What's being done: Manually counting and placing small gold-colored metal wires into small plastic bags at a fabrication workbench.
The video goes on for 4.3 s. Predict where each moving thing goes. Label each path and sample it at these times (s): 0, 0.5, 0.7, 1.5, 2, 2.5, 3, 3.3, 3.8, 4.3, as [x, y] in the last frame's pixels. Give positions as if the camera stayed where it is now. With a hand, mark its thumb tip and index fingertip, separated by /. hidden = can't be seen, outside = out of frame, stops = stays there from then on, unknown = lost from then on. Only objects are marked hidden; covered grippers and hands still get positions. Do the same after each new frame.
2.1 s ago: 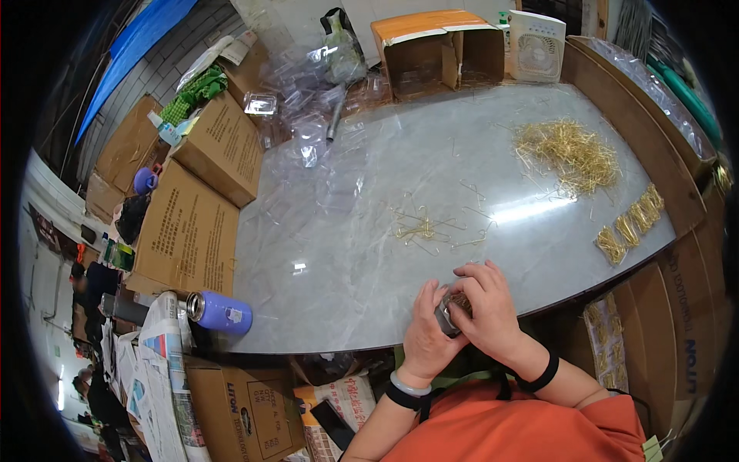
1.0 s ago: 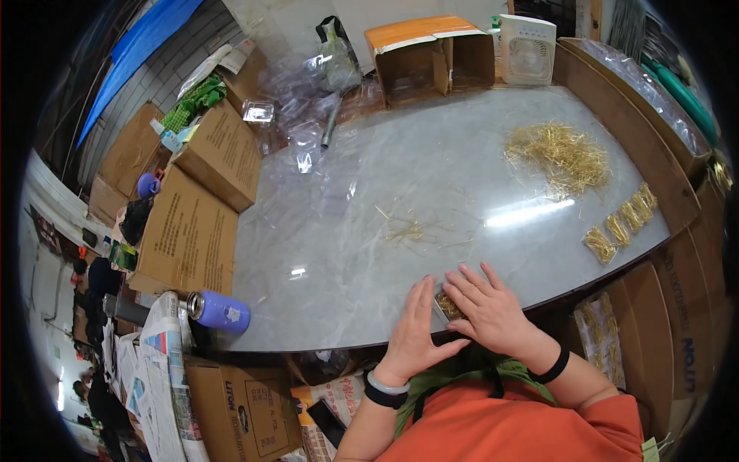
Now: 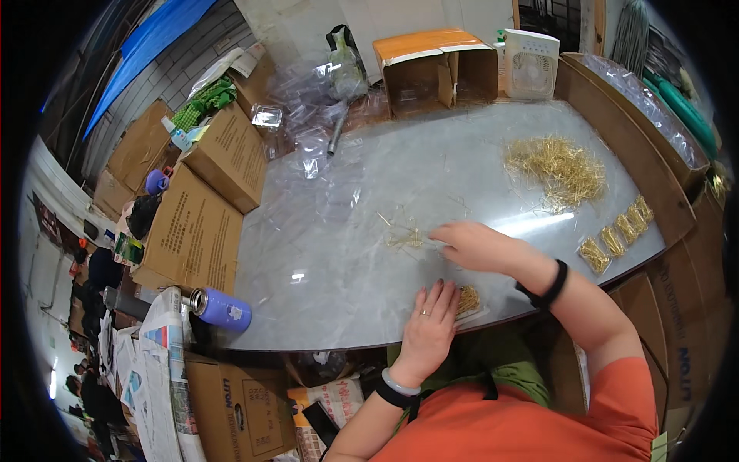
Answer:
small clear plastic tray of gold wires: [462, 303] [405, 313] [396, 296] [380, 285] stops
small bunch of loose gold wires: [406, 237] [436, 275] [451, 289] [466, 303] [474, 298] [455, 303] [450, 298] [461, 298] [461, 294] [455, 306]
left hand: [456, 323]/[457, 290] [402, 332]/[399, 304] [396, 316]/[386, 288] [465, 320]/[448, 279] [464, 315]/[467, 281] [445, 322]/[434, 295] [446, 306]/[441, 287] [443, 318]/[431, 286] [443, 315]/[447, 284] [446, 312]/[446, 290]
right hand: [445, 252]/[431, 231] [439, 295]/[423, 268] [470, 301]/[463, 266] [478, 313]/[470, 288] [480, 313]/[475, 287] [475, 311]/[467, 293] [473, 308]/[454, 290] [486, 306]/[472, 278] [471, 310]/[465, 265] [466, 313]/[458, 294]

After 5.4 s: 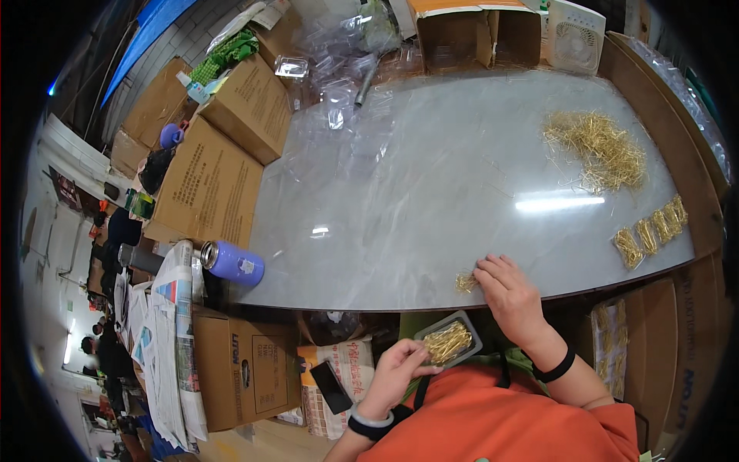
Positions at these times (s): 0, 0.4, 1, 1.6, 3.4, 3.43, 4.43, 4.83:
small clear plastic tray of gold wires: [448, 341] [456, 339] [457, 281] [478, 278] [479, 276] stops
left hand: [423, 347]/[426, 351] [437, 340]/[441, 344] [439, 277]/[429, 268] [466, 293]/[460, 259] [467, 288]/[465, 258] [467, 288]/[466, 257] [470, 288]/[469, 262] [467, 288]/[470, 262]
right hand: [489, 288]/[480, 271] [478, 337]/[469, 320] [474, 283]/[467, 265] [504, 276]/[498, 250] [497, 271]/[499, 265] [497, 270]/[499, 263] [494, 242]/[493, 239] [492, 262]/[487, 247]

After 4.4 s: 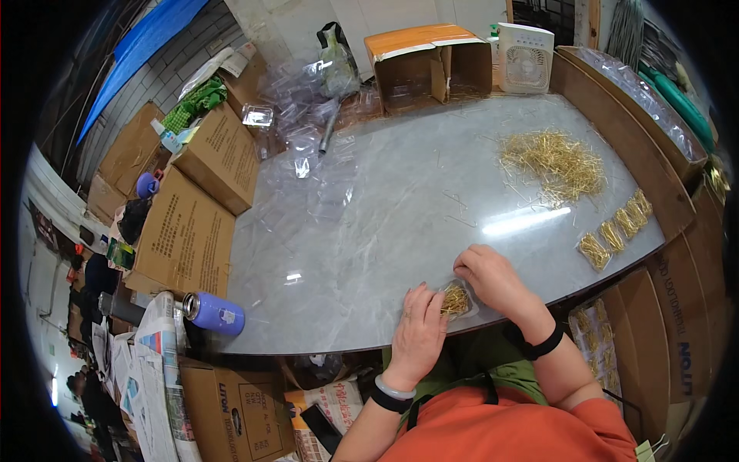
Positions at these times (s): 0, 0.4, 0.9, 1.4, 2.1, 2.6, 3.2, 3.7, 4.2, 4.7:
small clear plastic tray of gold wires: [454, 300] [453, 301] [442, 307] [446, 303] [457, 294] [468, 289] [379, 287] stops
large tangled clump of gold wires: [555, 164] [555, 164] [555, 164] [555, 164] [555, 164] [555, 164] [546, 160] [450, 163] [391, 138] [392, 85]
left hand: [445, 317]/[441, 293] [442, 317]/[441, 293] [440, 323]/[425, 285] [442, 323]/[428, 284] [439, 334]/[403, 278] [460, 326]/[436, 272] [391, 309]/[370, 281] [384, 310]/[358, 285] stops
right hand: [462, 271]/[461, 268] [462, 289]/[456, 277] [452, 303]/[444, 279] [452, 312]/[452, 282] [448, 295]/[451, 274] [486, 272]/[489, 241] [542, 170]/[541, 138] [451, 168]/[457, 146] [404, 132]/[405, 108] [420, 97]/[417, 74]

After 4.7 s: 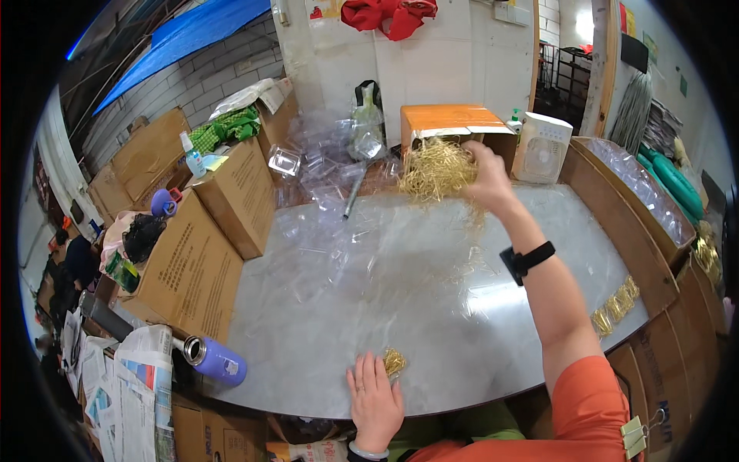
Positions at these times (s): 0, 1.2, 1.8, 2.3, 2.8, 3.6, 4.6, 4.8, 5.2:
small clear plastic tray of gold wires: [391, 364] [393, 363] [393, 364] [390, 364] [387, 365] [388, 363] [348, 361] stops
large tangled clump of gold wires: [438, 170] [427, 180] [519, 150] [508, 173] [491, 164] [559, 226] [574, 237] stops
handful of loose gold wires: hidden hidden hidden hidden hidden hidden [460, 324] [460, 340] [466, 339]
left hand: [397, 385]/[377, 358] [399, 388]/[378, 362] [396, 390]/[375, 363] [390, 389]/[371, 361] [389, 390]/[368, 363] [388, 389]/[371, 362] [347, 382]/[337, 351] [409, 404]/[403, 376] [440, 393]/[431, 366]
right hand: [457, 184]/[458, 160] [454, 187]/[444, 178] [543, 157]/[542, 140] [522, 184]/[520, 167] [501, 175]/[493, 160] [564, 238]/[561, 227] [434, 361]/[432, 325] [460, 384]/[459, 346] [461, 372]/[464, 344]

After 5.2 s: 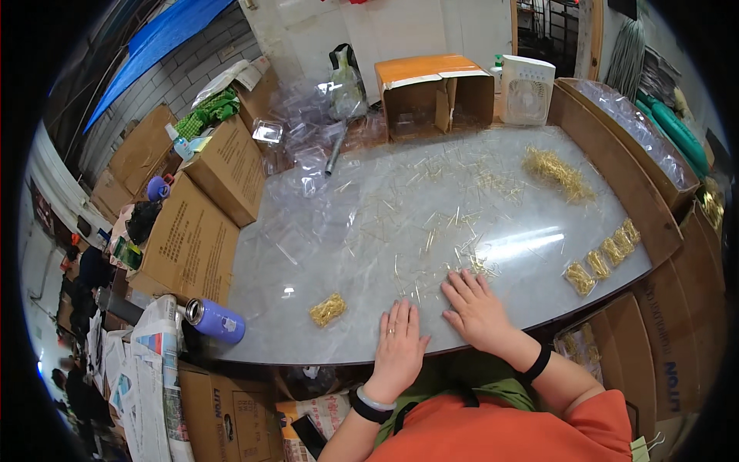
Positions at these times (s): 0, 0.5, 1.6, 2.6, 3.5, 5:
handful of loose gold wires: [448, 281] [447, 294] [443, 311] [445, 318] [437, 312] [431, 316]
left hand: [425, 337]/[413, 309] [433, 335]/[400, 294] [440, 328]/[426, 296] [443, 340]/[435, 304] [440, 333]/[430, 295] [425, 328]/[417, 307]
right hand: [445, 315]/[446, 286] [455, 301]/[476, 262] [446, 278]/[441, 270] [461, 311]/[459, 287] [442, 325]/[434, 288] [442, 328]/[438, 304]

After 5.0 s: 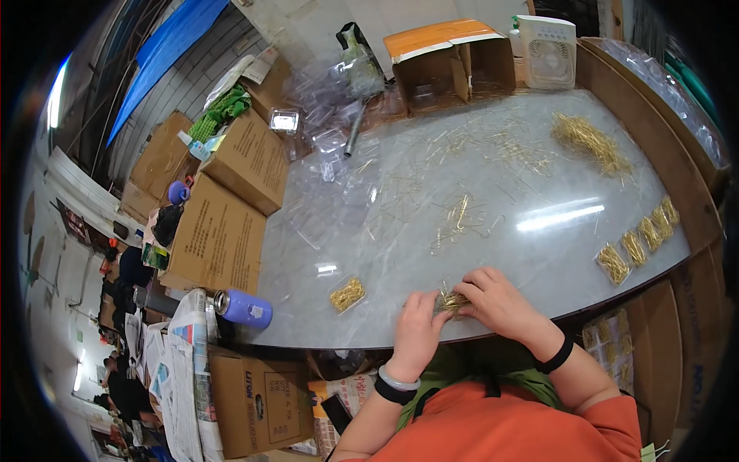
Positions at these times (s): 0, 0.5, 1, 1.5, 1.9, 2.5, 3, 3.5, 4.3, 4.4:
handful of loose gold wires: [451, 301] [452, 305] [463, 299] [464, 295] [465, 296] [461, 307] [458, 304] stops
left hand: [446, 314]/[437, 292] [442, 318]/[437, 277] [461, 318]/[453, 279] [464, 315]/[454, 275] [464, 332]/[450, 285] [463, 321]/[458, 280] [462, 322]/[450, 277] [443, 324]/[433, 287] [452, 318]/[443, 286] [447, 317]/[439, 285]
right hand: [463, 314]/[459, 289] [461, 325]/[450, 292] [488, 305]/[472, 282] [476, 316]/[470, 271] [494, 309]/[484, 282] [471, 317]/[468, 273] [469, 318]/[462, 284] [469, 323]/[457, 290] [456, 322]/[452, 285] [458, 324]/[452, 286]

